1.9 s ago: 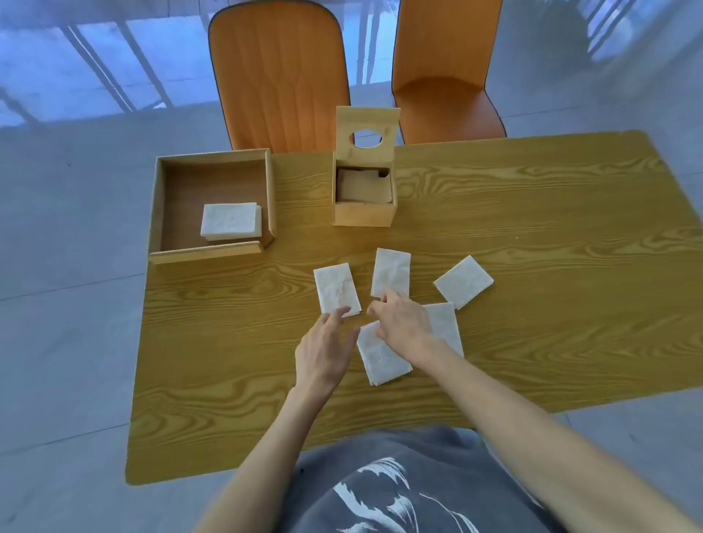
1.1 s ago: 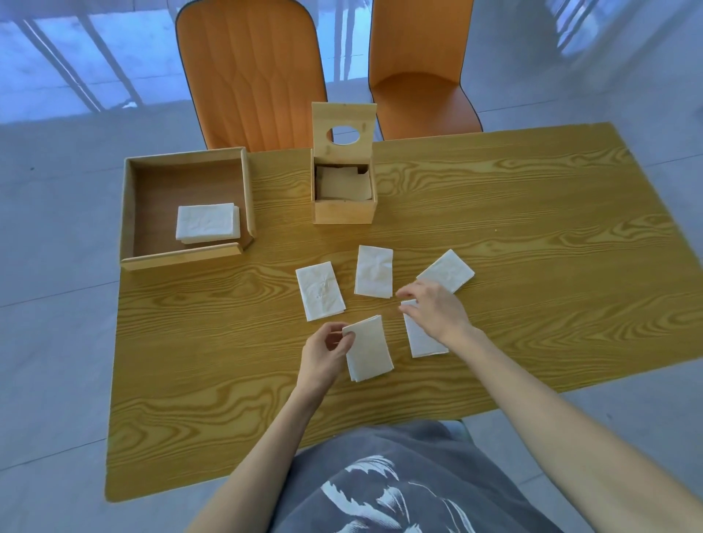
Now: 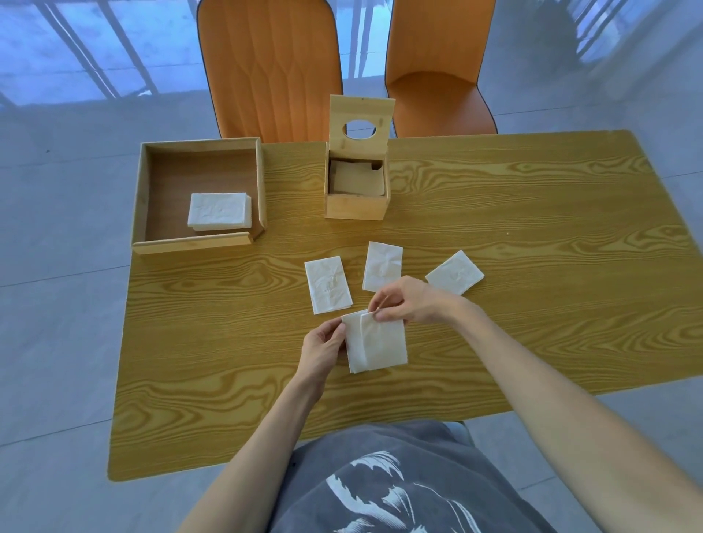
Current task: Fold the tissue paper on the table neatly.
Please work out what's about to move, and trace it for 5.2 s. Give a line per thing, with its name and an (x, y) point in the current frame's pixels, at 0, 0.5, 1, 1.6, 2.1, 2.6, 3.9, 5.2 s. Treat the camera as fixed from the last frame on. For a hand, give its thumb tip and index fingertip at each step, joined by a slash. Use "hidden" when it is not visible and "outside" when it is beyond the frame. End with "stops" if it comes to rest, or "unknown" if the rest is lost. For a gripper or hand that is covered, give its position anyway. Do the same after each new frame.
folded white tissue: (355, 343) (353, 342) (305, 331) (295, 326) (301, 317) (330, 310) (335, 307) (393, 286)
folded white tissue: (383, 340) (353, 338) (295, 328) (284, 321) hidden hidden hidden hidden
folded white tissue: (327, 285) (327, 285) (327, 284) (331, 283) (325, 306) (331, 309) (335, 306) hidden
folded white tissue: (382, 266) (382, 266) (382, 266) (382, 266) (382, 266) (382, 266) (365, 289) (394, 285)
left hand: (346, 325)/(353, 321) (333, 321)/(343, 320) (292, 325)/(287, 315) (278, 316)/(275, 309) (295, 301)/(299, 296) (326, 302)/(315, 293) (321, 291)/(324, 287) (387, 271)/(379, 264)
right hand: (373, 316)/(369, 313) (345, 315)/(344, 312) (336, 270)/(338, 259) (330, 272)/(332, 258) (318, 293)/(320, 275) (324, 292)/(337, 277) (366, 280)/(372, 272) (461, 273)/(486, 272)

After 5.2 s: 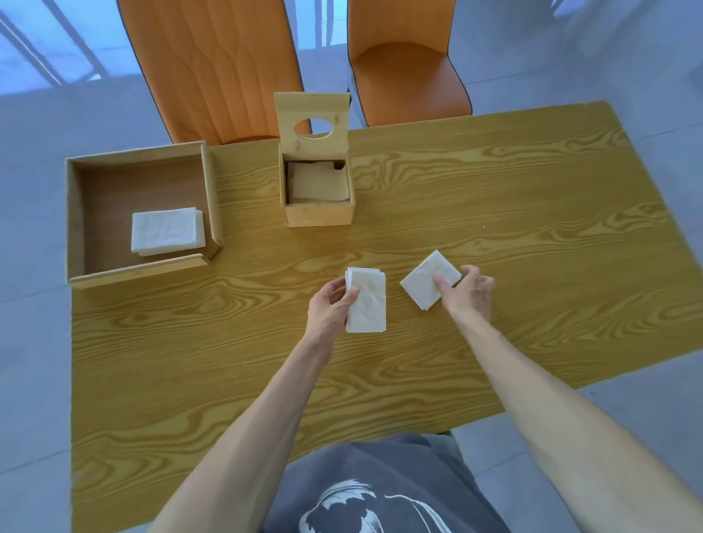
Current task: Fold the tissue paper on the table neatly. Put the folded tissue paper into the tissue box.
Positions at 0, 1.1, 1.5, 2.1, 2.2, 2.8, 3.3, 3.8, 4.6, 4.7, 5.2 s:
folded white tissue: (366, 300) (342, 319) (347, 327) (333, 315) (333, 312) (331, 314) (321, 244) (315, 178) stops
folded white tissue: (429, 279) (366, 321) (349, 328) (332, 317) (332, 313) (330, 317) (320, 244) (315, 177) stops
left hand: (357, 286)/(350, 277) (337, 302)/(338, 295) (330, 308)/(332, 302) (324, 324)/(319, 297) (319, 324)/(317, 302) (309, 329)/(309, 311) (296, 240)/(292, 228) (289, 163)/(282, 164) (285, 176)/(277, 178) (275, 178)/(272, 184) (168, 213)/(171, 221)
right hand: (437, 276)/(463, 272) (369, 301)/(367, 302) (350, 304)/(355, 315) (340, 324)/(344, 307) (339, 317)/(345, 303) (345, 318)/(343, 304) (339, 239)/(344, 229) (333, 163)/(342, 159) (337, 167)/(345, 162) (338, 160)/(340, 158) (206, 209)/(211, 214)

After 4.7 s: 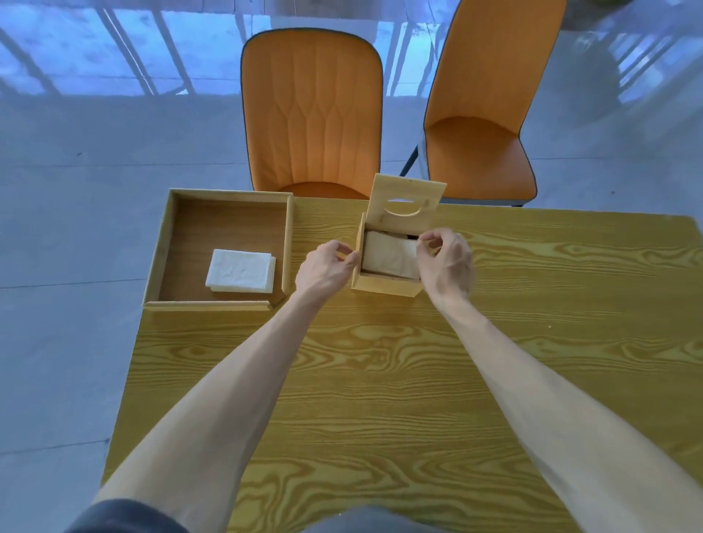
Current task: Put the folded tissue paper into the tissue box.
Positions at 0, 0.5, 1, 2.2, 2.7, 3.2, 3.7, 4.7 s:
stack of white tissues: (241, 270) (241, 270) (242, 268) (249, 265) (250, 266) (236, 268) (238, 273) (323, 252)
left hand: (359, 249)/(352, 250) (255, 266)/(252, 269) (219, 266)/(196, 250) (234, 266)/(225, 259) (246, 273)/(227, 248) (224, 281)/(228, 253) (224, 287)/(227, 263) (298, 243)/(296, 231)
right hand: (422, 242)/(424, 240) (291, 269)/(292, 272) (239, 283)/(248, 271) (252, 280)/(257, 268) (259, 278)/(261, 264) (251, 276)/(252, 259) (262, 275)/(258, 260) (345, 253)/(354, 241)

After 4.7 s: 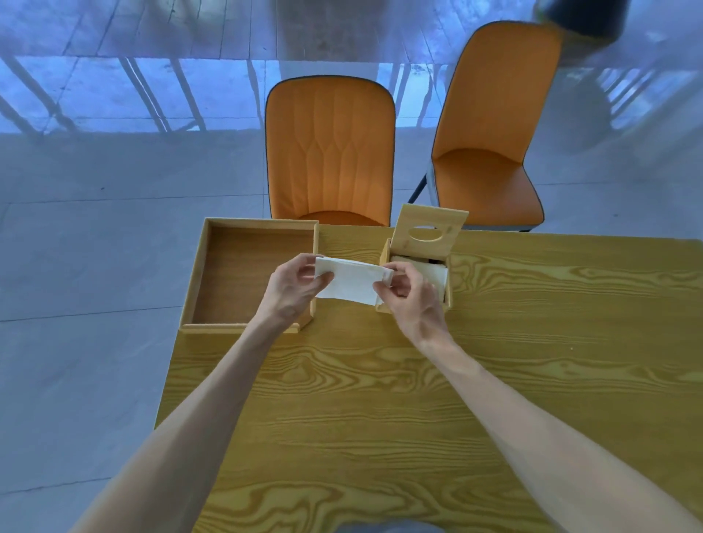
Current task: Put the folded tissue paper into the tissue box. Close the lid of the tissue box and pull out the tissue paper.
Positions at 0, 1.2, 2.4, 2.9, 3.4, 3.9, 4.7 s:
stack of white tissues: (353, 280) (415, 280) (416, 280) (416, 280) (416, 280) (416, 280) hidden
wooden tissue box lid: (426, 232) (426, 232) (426, 231) (427, 234) (428, 243) (427, 257) (422, 271)
left hand: (331, 272)/(328, 261) (399, 262)/(391, 248) (410, 188)/(394, 207) (412, 207)/(404, 214) (416, 229)/(401, 234) (410, 262)/(393, 262) (403, 294)/(386, 280)
right hand: (377, 281)/(383, 269) (447, 267)/(448, 265) (461, 196)/(454, 215) (457, 208)/(452, 219) (459, 230)/(453, 235) (460, 258)/(456, 255) (446, 292)/(460, 274)

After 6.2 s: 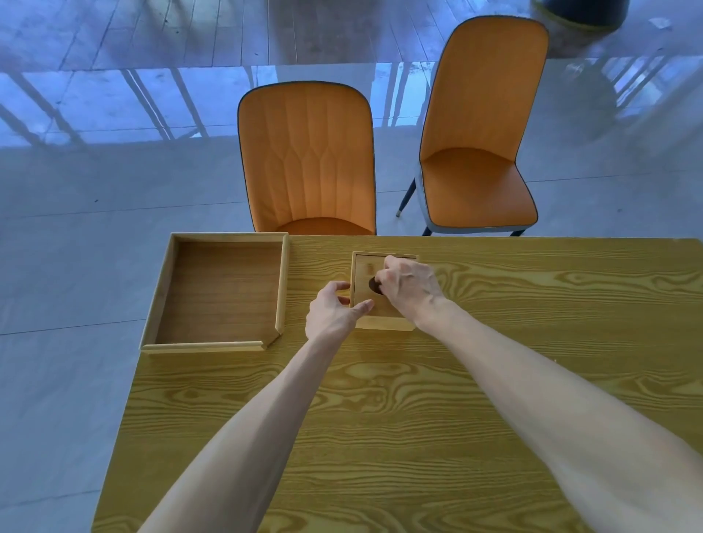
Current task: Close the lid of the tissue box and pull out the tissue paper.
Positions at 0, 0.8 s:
right hand: (385, 273)/(385, 273) (396, 283)/(397, 280)

